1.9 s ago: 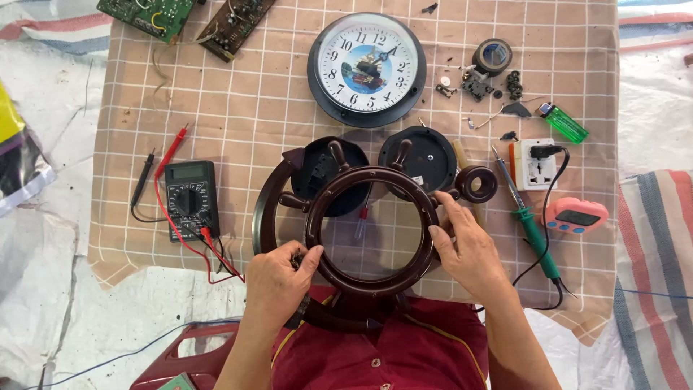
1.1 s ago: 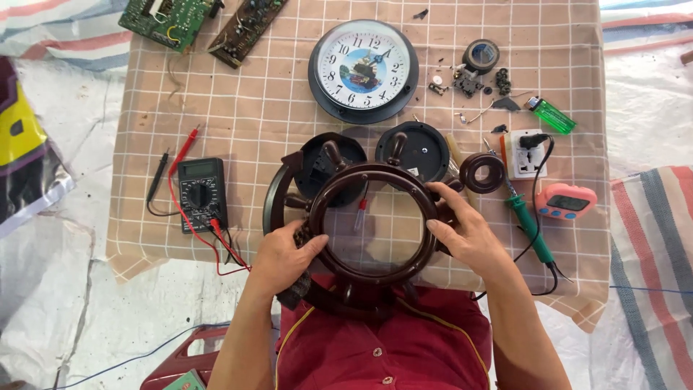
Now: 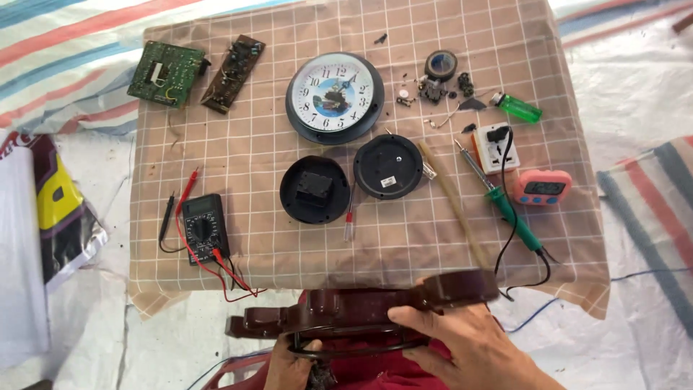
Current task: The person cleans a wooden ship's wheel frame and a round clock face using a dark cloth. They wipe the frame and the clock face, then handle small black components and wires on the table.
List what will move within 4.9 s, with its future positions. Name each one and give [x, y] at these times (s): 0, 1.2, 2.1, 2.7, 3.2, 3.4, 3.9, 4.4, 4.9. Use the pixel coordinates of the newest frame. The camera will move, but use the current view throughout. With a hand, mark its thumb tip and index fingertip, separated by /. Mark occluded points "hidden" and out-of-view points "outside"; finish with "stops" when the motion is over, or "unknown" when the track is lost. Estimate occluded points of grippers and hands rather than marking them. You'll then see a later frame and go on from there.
dark brown ship's wheel frame: [363, 320] [355, 289] [348, 297] [335, 312] [343, 294] [340, 295] [349, 307] [359, 258] [360, 282]
dark cloth: [321, 375] [271, 378] [263, 357] [265, 370] [264, 378] [267, 364] [275, 344] [282, 327] [278, 323]
left hand: [317, 340]/[311, 328] [294, 337]/[288, 337] [297, 334]/[279, 299] [304, 349]/[282, 325] [300, 340]/[293, 322] [305, 334]/[296, 315] [304, 359]/[307, 315] [303, 271]/[297, 259] [295, 253]/[313, 250]
right hand: [413, 345]/[393, 311] [418, 286]/[429, 242] [389, 322]/[402, 281] [390, 342]/[392, 283] [399, 310]/[401, 282] [395, 317]/[399, 284] [407, 297]/[400, 268] [394, 236]/[388, 195] [380, 240]/[381, 196]

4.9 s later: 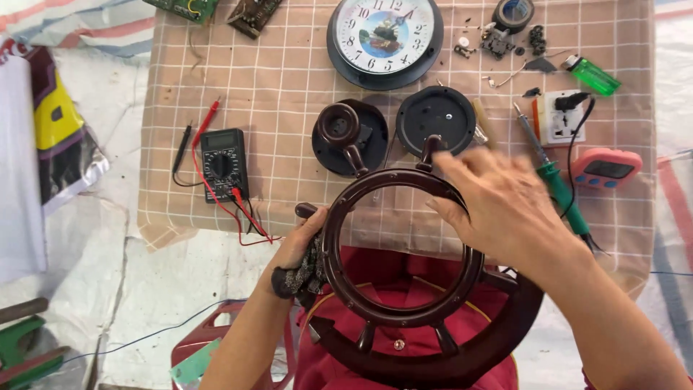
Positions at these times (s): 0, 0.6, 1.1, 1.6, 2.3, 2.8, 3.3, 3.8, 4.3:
dark brown ship's wheel frame: [403, 247] [405, 249] [395, 250] [376, 243] [371, 163] [380, 145] [365, 142] [382, 158] [373, 155]
dark cloth: [301, 277] [308, 272] [296, 285] [290, 291] [278, 254] [291, 234] [348, 216] [315, 137] [397, 213]
left hand: [326, 207]/[344, 207] [336, 206]/[356, 206] [315, 222]/[330, 214] [295, 227]/[322, 217] [291, 206]/[285, 177] [285, 200]/[286, 180] [316, 224]/[318, 184] [337, 214]/[331, 195] [326, 213]/[322, 196]
right hand: [433, 204]/[439, 155] [423, 175]/[393, 176] [462, 187]/[445, 163] [494, 276]/[493, 242] [492, 167]/[493, 137] [486, 143]/[496, 114] [385, 228]/[345, 213] [331, 148]/[306, 137] [415, 223]/[399, 217]

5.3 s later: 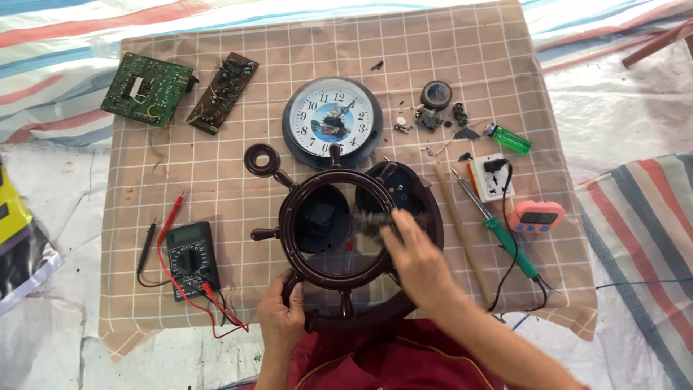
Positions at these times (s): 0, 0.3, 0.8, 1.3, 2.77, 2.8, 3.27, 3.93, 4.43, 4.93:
dark brown ship's wheel frame: [338, 229] [342, 234] [338, 227] [332, 247] [341, 280] [339, 279] [335, 280] [340, 279] [330, 274] [343, 270]
dark cloth: [375, 224] [376, 278] [391, 271] [397, 283] [245, 236] [234, 243] [225, 204] [240, 224] [253, 240] [311, 234]
left hand: [298, 286]/[294, 271] [298, 287]/[295, 273] [305, 285]/[299, 274] [293, 277]/[299, 278] [289, 298]/[306, 280] [288, 298]/[307, 281] [287, 297]/[308, 297] [292, 297]/[310, 300] [282, 294]/[307, 304] [307, 285]/[305, 274]
right hand: [404, 245]/[384, 228] [389, 293]/[377, 282] [392, 277]/[401, 261] [418, 269]/[406, 279] [253, 228]/[250, 238] [231, 228]/[244, 243] [232, 207]/[236, 208] [274, 232]/[268, 221] [266, 229]/[242, 221] [242, 219]/[243, 212]

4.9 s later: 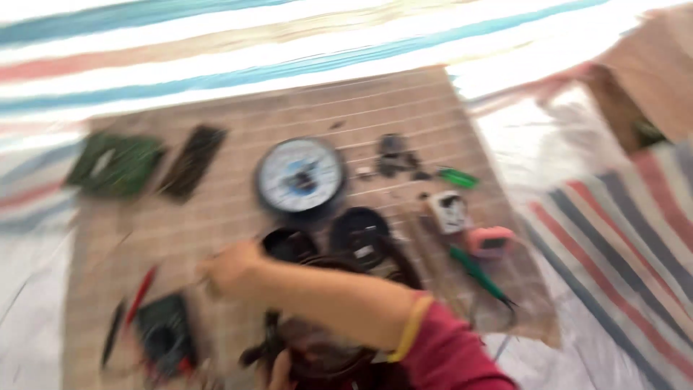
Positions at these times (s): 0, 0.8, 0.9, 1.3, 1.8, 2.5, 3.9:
dark brown ship's wheel frame: [325, 320] [320, 322] [321, 322] [323, 328] [331, 330] [331, 321] [322, 334]
dark cloth: [288, 290] [405, 253] [428, 283] [408, 278] [285, 274] outside outside
left hand: [291, 344]/[287, 333] [279, 358]/[285, 351] [281, 362]/[284, 350] [290, 371]/[288, 359] [296, 370]/[299, 365] [291, 364]/[305, 364] outside
right hand: [215, 288]/[214, 281] [398, 237]/[378, 225] [431, 258]/[421, 242] [415, 281]/[410, 259] [321, 295]/[285, 279] outside [447, 364]/[417, 342]

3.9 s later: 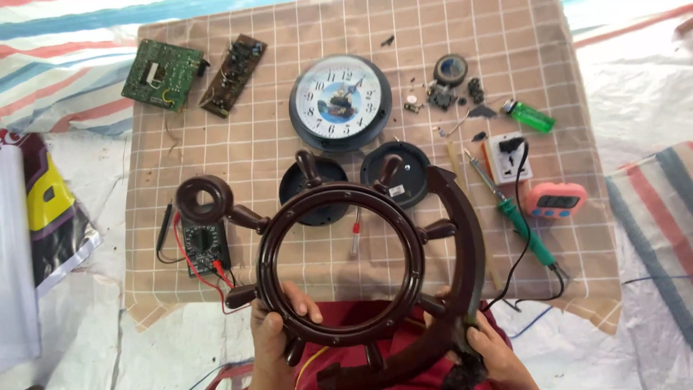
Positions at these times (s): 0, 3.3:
dark brown ship's wheel frame: [341, 263] [326, 238]
dark cloth: [468, 363] [442, 326]
left hand: [275, 317]/[298, 311] [295, 315]/[278, 286]
right hand: [467, 325]/[441, 296] [442, 315]/[418, 283]

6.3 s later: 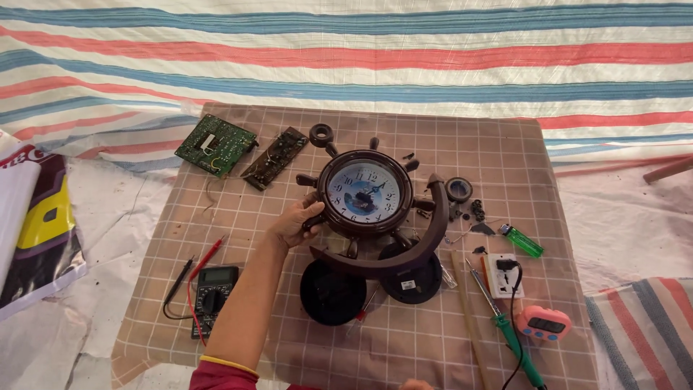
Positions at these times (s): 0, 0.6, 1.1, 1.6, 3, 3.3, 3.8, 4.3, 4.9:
dark brown ship's wheel frame: [365, 193] [293, 152] [248, 162] stops
dark cloth: hidden hidden outside outside [439, 373] [443, 378] outside outside [360, 364]
clear round clock glass: [364, 192] [364, 192] [364, 192] [364, 192] [369, 197] [369, 199] [411, 383] [406, 366] [398, 365]
left hand: [322, 203]/[325, 197] [290, 186]/[285, 191] [269, 188]/[265, 192] [324, 242]/[322, 237] [333, 196]/[329, 203] [332, 185]/[332, 191] [374, 350]/[378, 346] [363, 365]/[370, 359] [348, 350]/[365, 340]

